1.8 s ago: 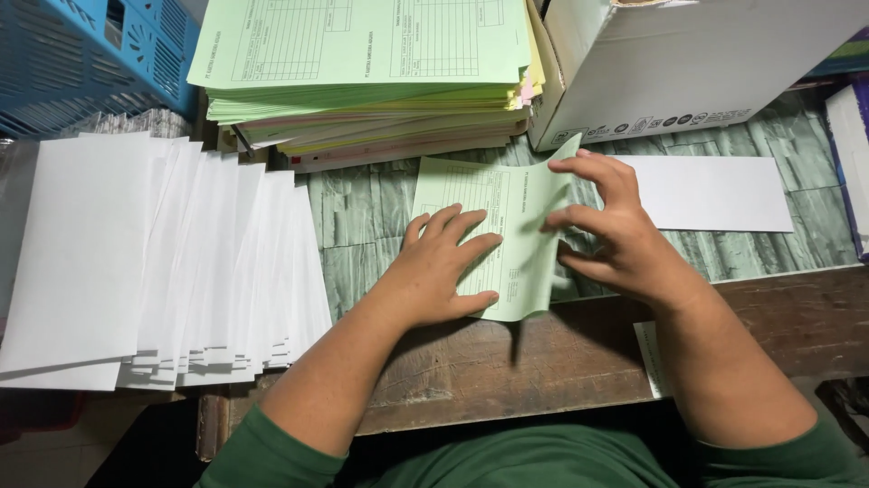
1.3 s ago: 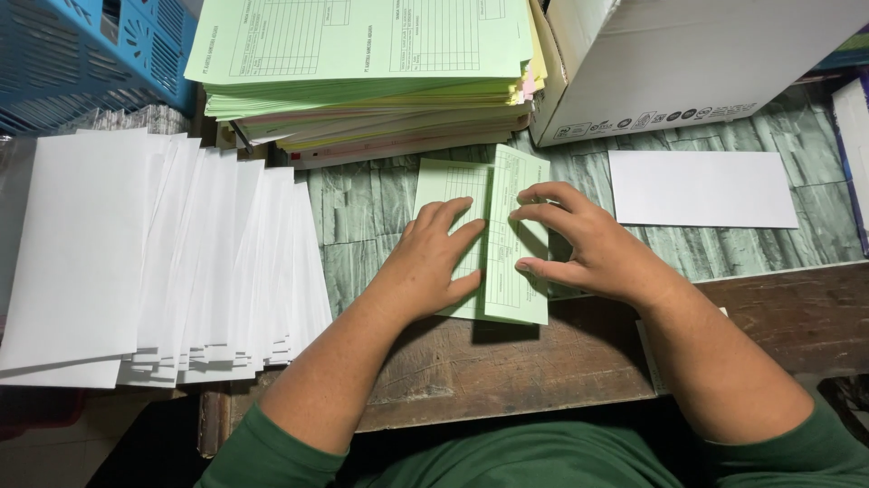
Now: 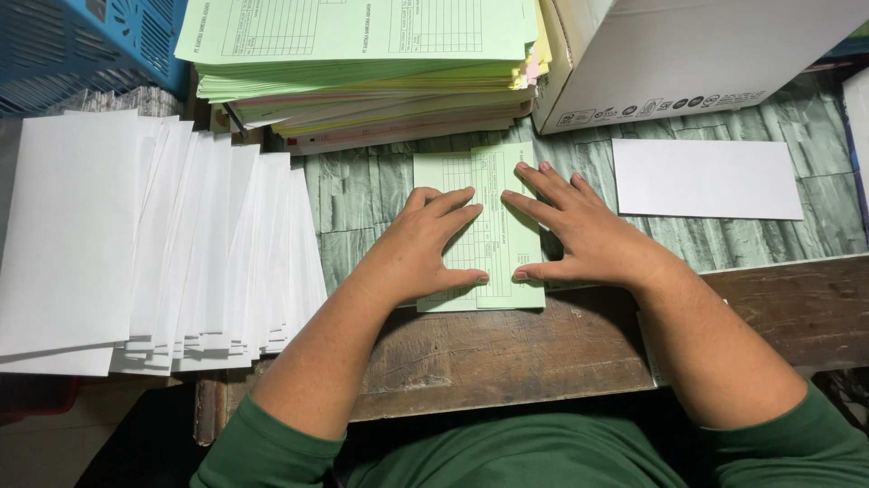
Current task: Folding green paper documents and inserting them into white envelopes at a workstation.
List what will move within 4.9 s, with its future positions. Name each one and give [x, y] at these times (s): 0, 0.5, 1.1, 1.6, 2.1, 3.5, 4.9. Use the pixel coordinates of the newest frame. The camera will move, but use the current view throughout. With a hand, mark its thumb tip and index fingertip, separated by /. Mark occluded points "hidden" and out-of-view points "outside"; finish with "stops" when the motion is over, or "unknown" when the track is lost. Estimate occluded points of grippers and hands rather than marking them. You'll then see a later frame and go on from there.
green paper form: [489, 230] [487, 232] [489, 231] [488, 232] [488, 233] [492, 213] [505, 240]
left hand: [478, 281]/[478, 211] [480, 285]/[477, 213] [482, 286]/[476, 213] [482, 287]/[476, 213] [484, 289]/[474, 214] [485, 257]/[459, 201] [480, 259]/[483, 231]
right hand: [512, 279]/[504, 195] [511, 282]/[503, 198] [512, 285]/[505, 201] [524, 306]/[513, 197] [503, 235]/[519, 161] [536, 220]/[545, 152] [541, 267]/[521, 236]

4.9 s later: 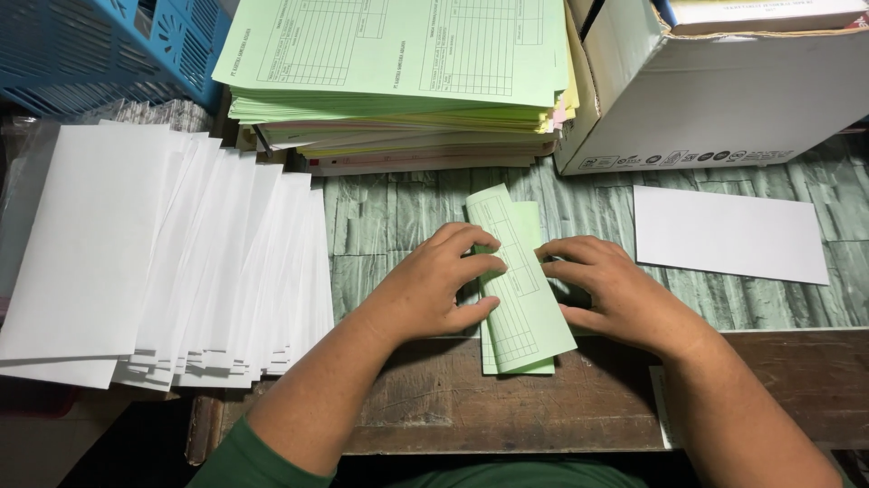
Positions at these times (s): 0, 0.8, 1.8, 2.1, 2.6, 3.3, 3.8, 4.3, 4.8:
left hand: [492, 300]/[498, 272] [497, 325]/[509, 282] [509, 333]/[519, 280] [513, 334]/[521, 277] [512, 334]/[520, 277] [512, 332]/[518, 275] [511, 333]/[508, 255] [503, 323]/[485, 240] outside/[479, 456]
right hand: [554, 312]/[535, 278] [545, 330]/[542, 236] [546, 331]/[540, 238] [544, 329]/[539, 242] [543, 331]/[539, 246] [534, 341]/[525, 238] stops

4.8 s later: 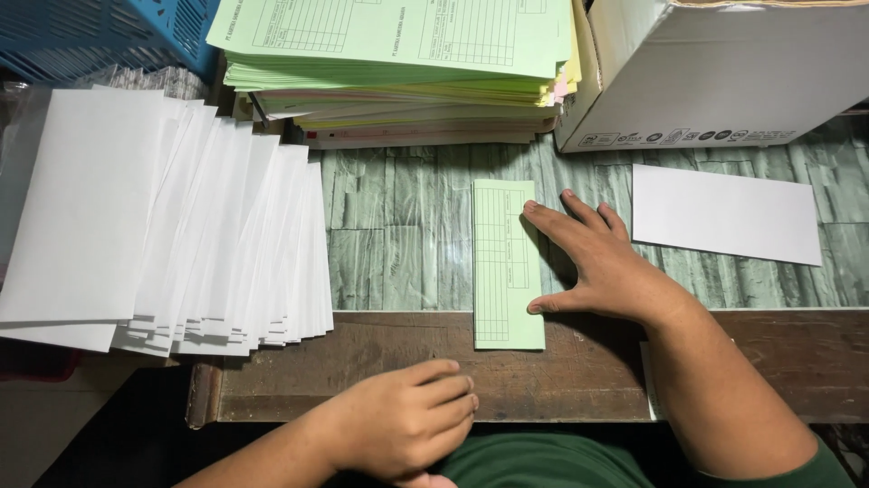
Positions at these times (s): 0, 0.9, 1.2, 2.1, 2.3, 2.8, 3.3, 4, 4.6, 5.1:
green paper form: [508, 264] [533, 246] [530, 248] [512, 317] [512, 317] [512, 317] [512, 317] [512, 317] [512, 317] [548, 260]
white envelope: [724, 214] [720, 214] [722, 217] [497, 213] [504, 201] [520, 201] [539, 234] [559, 259] [500, 194] [427, 240]
left hand: outside/[470, 418] [527, 291]/[523, 225] [525, 292]/[521, 227] [531, 266]/[536, 269] [516, 256]/[524, 250] [507, 249]/[533, 229] [480, 258]/[508, 231] [554, 312]/[444, 171] [475, 253]/[433, 138] [448, 242]/[419, 152]
right hand: [530, 314]/[525, 209] [700, 259]/[699, 162] [699, 258]/[708, 176] [508, 274]/[496, 236] [502, 265]/[491, 230] [522, 256]/[550, 189] [547, 264]/[578, 228] [552, 343]/[508, 289] [537, 301]/[503, 250] [538, 258]/[555, 227]

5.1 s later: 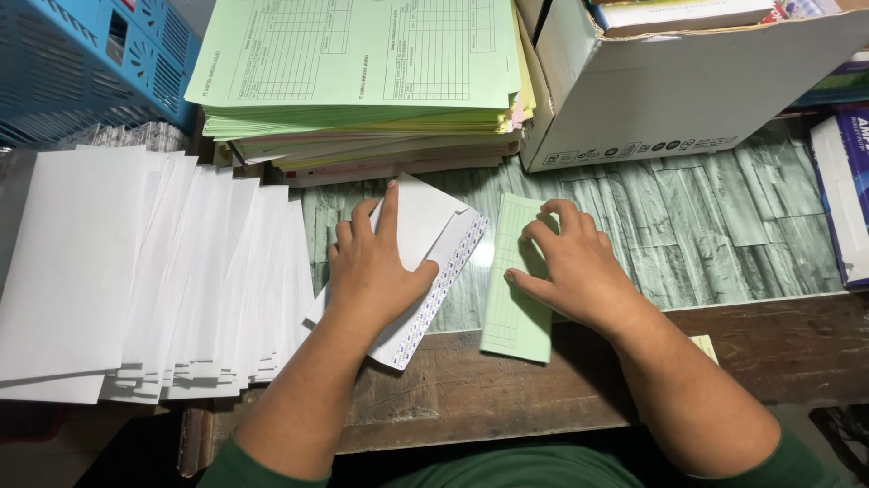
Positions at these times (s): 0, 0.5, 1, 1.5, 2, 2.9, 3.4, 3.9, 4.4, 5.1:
green paper form: [521, 278] [531, 308] [543, 343] [522, 325] [459, 287] [521, 223] [516, 234] [511, 238] [512, 241] [533, 233]
white envelope: [405, 268] [398, 273] [398, 272] [406, 263] [463, 232] [430, 233] [428, 232] [429, 231] [431, 230] [472, 231]
left hand: [426, 268]/[392, 186] [425, 269]/[391, 197] [423, 266]/[389, 194] [428, 261]/[389, 188] [472, 267]/[420, 180] [449, 243]/[371, 173] [448, 235]/[369, 174] [464, 248]/[372, 173] [468, 251]/[373, 174] [432, 235]/[404, 178]
right hand: [514, 276]/[528, 246] [549, 314]/[525, 269] [552, 352]/[547, 290] [557, 319]/[549, 305] [465, 334]/[483, 295] [521, 265]/[531, 193] [510, 274]/[523, 190] [508, 282]/[506, 207] [508, 283]/[504, 208] [522, 262]/[521, 189]

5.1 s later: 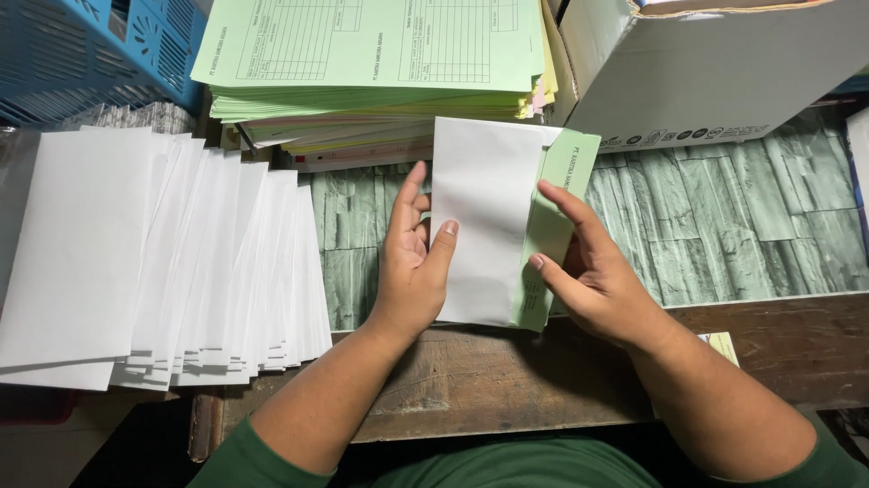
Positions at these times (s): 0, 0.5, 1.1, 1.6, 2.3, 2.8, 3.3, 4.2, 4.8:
green paper form: [554, 228] [551, 209] hidden hidden hidden hidden hidden hidden hidden
white envelope: [486, 222] [495, 226] [483, 222] [490, 230] [475, 220] [492, 223] [521, 225] [507, 242] [509, 247]
bunch of white envelopes: [77, 249] [77, 249] [77, 249] [77, 249] [77, 249] [77, 249] [77, 249] [77, 249] [109, 260]
left hand: [444, 226]/[416, 166] [452, 227]/[452, 190] [448, 225]/[445, 186] [473, 237]/[446, 187] [464, 221]/[429, 185] [477, 235]/[474, 230] [374, 218]/[361, 174] [428, 264]/[406, 200] [160, 286]/outside
right hand: [538, 255]/[540, 179] [544, 246]/[575, 160] [543, 245]/[533, 202] [533, 253]/[525, 221] [554, 231]/[570, 177] [534, 245]/[549, 196] [539, 281]/[526, 268] [521, 272]/[517, 209] [513, 279]/[515, 217]

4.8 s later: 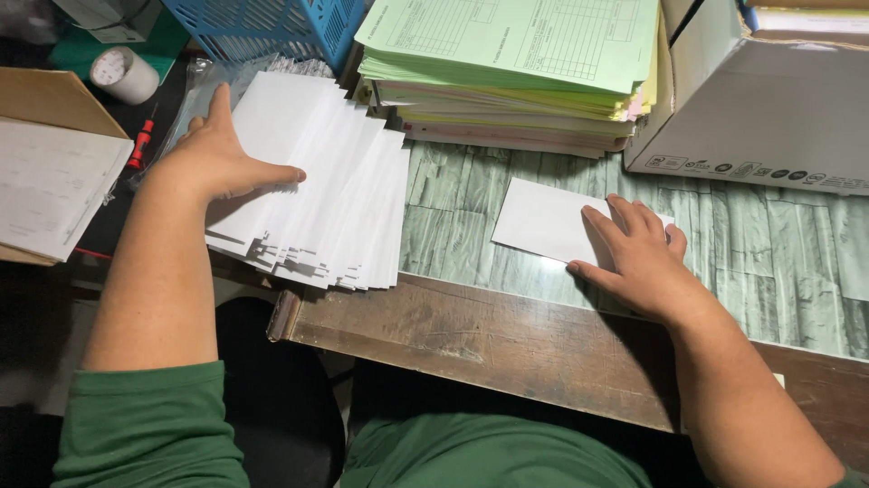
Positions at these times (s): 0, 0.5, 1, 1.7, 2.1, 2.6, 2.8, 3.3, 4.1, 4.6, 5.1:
white envelope: [577, 228] [582, 229] [582, 228] [591, 248] [627, 315] [627, 315] [627, 315] [627, 315] [627, 315] hidden hidden
bunch of white envelopes: [261, 160] [255, 136] [242, 108] [477, 246] [503, 227] [544, 227] [530, 207] [586, 236] [597, 270] [602, 273] [591, 282]
left hand: [300, 178]/[218, 80] [283, 156]/[213, 63] [232, 124]/[200, 52] [455, 258]/[529, 222] [475, 171]/[535, 208] [535, 224]/[518, 197] [525, 211]/[506, 190] [517, 225]/[515, 163] [539, 229]/[524, 189] [551, 219]/[531, 140] [556, 266]/[541, 170]
right hand: [571, 265]/[587, 212] [570, 266]/[586, 210] [571, 265]/[587, 211] [583, 280]/[615, 201] [608, 220]/[600, 197] [598, 250]/[563, 223] [577, 266]/[573, 216] [651, 270]/[652, 235] [672, 317]/[712, 277] [653, 319]/[711, 275] [619, 324]/[665, 269]

